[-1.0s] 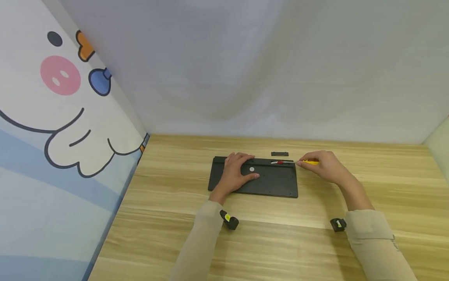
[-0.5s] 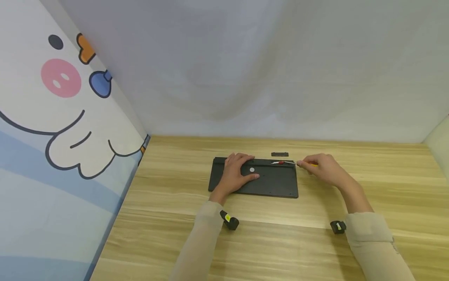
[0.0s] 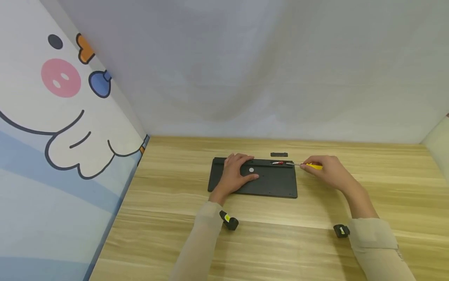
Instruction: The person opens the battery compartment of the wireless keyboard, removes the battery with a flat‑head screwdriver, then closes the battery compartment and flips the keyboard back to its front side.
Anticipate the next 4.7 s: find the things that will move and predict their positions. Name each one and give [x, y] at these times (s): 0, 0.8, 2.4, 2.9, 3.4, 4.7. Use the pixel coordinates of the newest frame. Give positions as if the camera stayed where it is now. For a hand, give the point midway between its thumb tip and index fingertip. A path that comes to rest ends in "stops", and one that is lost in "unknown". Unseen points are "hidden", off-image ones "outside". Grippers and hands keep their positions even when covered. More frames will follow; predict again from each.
yellow-handled screwdriver: [309, 165] [315, 165] [323, 188] stops
right hand: [294, 166] [303, 164] [312, 180] [309, 167] [292, 162] [275, 163]

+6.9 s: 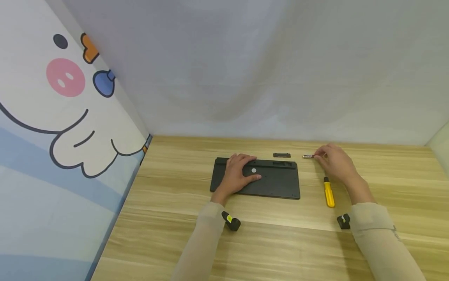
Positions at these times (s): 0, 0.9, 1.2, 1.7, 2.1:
right hand: [307, 156] [308, 158] [306, 155] [295, 153] [287, 153]

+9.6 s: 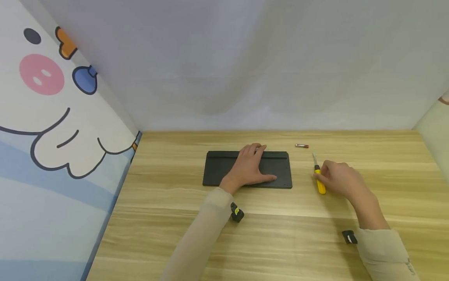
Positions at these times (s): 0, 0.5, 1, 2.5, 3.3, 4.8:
black wireless keyboard: [248, 169] [248, 169] [248, 169] [255, 156] [253, 145] hidden
left hand: [265, 160] [279, 166] [284, 167] [282, 143] [264, 126] unknown

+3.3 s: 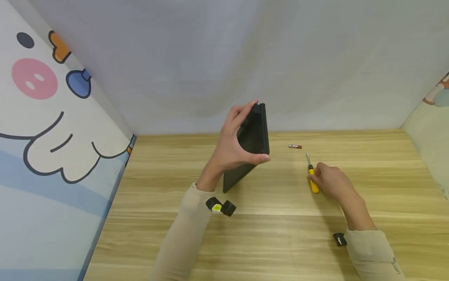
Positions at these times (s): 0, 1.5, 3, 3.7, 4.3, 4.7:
right hand: [305, 176] [304, 171] [254, 172] [267, 163] [277, 160] [280, 158]

